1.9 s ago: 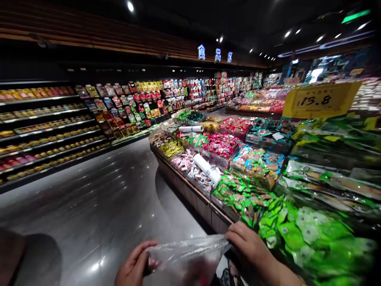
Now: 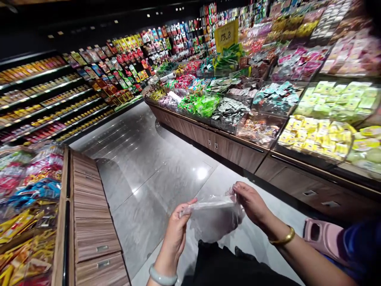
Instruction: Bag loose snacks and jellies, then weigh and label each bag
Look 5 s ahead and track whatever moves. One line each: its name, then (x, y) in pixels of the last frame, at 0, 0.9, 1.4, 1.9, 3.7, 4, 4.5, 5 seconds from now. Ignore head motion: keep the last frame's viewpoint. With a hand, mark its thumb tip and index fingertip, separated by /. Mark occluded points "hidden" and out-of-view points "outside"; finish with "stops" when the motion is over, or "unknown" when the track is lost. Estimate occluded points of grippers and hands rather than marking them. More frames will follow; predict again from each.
clear plastic bag of snacks: (214, 216) hidden hidden hidden hidden hidden hidden outside

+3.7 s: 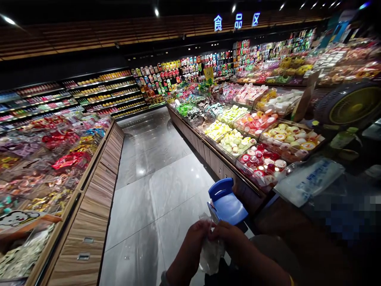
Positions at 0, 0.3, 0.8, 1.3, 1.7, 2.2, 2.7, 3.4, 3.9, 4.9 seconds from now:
clear plastic bag of snacks: (211, 248) (204, 236) (194, 173) (187, 144) (186, 133) (190, 125) (194, 119) (191, 114) (188, 112) (189, 109)
first handful of orange-brown snack packets: hidden hidden hidden hidden hidden hidden hidden (201, 121) (200, 121) (190, 107)
left hand: (210, 220)/(214, 225) (203, 211)/(199, 211) (190, 169)/(184, 171) (178, 144)/(177, 141) (180, 132)/(180, 132) (186, 124)/(187, 126) (190, 117)/(191, 117) (186, 111)/(187, 113) (184, 109)/(185, 111) (187, 106)/(189, 109)
right hand: (218, 242)/(210, 243) (211, 209)/(212, 214) (198, 160)/(200, 167) (195, 140)/(196, 146) (195, 129)/(196, 133) (197, 120)/(198, 125) (201, 115)/(203, 120) (200, 122)/(201, 123) (199, 122)/(200, 124) (190, 107)/(189, 108)

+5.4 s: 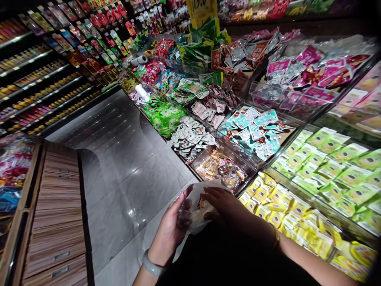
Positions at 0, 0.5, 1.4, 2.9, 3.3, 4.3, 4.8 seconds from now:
clear plastic bag of snacks: (201, 208) (197, 207) (186, 201) (216, 174) (208, 176) (204, 175) (209, 172)
first handful of orange-brown snack packets: (202, 204) (199, 200) (180, 193) hidden hidden hidden hidden
second handful of orange-brown snack packets: hidden (225, 173) (224, 171) (265, 157) (233, 167) (205, 172) (204, 169)
left hand: (186, 194)/(191, 188) (179, 193)/(184, 187) (168, 188)/(175, 182) (202, 159)/(203, 163) (197, 163)/(201, 165) (190, 164)/(196, 163) (189, 163)/(193, 161)
right hand: (205, 217)/(200, 197) (208, 214)/(205, 213) (224, 181)/(225, 176) (257, 159)/(261, 162) (226, 174)/(225, 165) (228, 176)/(225, 180) (235, 176)/(228, 170)

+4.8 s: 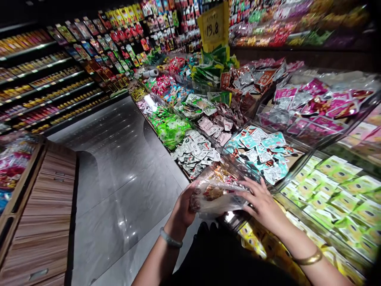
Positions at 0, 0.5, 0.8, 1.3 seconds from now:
clear plastic bag of snacks: (217, 195) (214, 198) (215, 205) (214, 213)
left hand: (198, 185)/(201, 182) (193, 194)/(194, 185) (188, 199)/(189, 195) (189, 200)/(188, 193)
right hand: (245, 202)/(238, 195) (250, 188)/(245, 186) (257, 188)/(252, 189) (248, 191)/(240, 190)

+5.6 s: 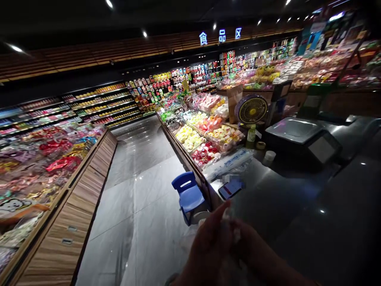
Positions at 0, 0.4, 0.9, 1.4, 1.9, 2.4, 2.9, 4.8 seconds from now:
clear plastic bag of snacks: (225, 250) (365, 196) outside (344, 103) (321, 109) (312, 121) (316, 121) (321, 112)
left hand: (231, 230)/(226, 203) (370, 209)/(341, 190) (378, 117)/(364, 124) (338, 91)/(334, 95) (313, 97)/(304, 99) (309, 113)/(303, 113) (312, 115)/(305, 110) (340, 126)/(330, 118)

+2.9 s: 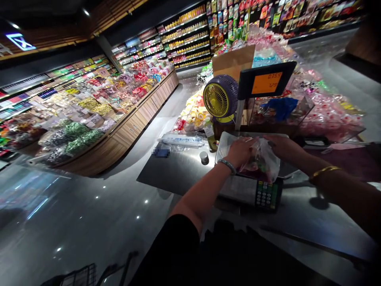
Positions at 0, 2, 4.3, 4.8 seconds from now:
clear plastic bag of snacks: (259, 160) (257, 153) (252, 154) (222, 184)
small price label sticker: hidden hidden (298, 177) (260, 193)
left hand: (251, 148)/(258, 137) (247, 182)/(251, 166) (257, 139)/(246, 134) (222, 172)/(212, 160)

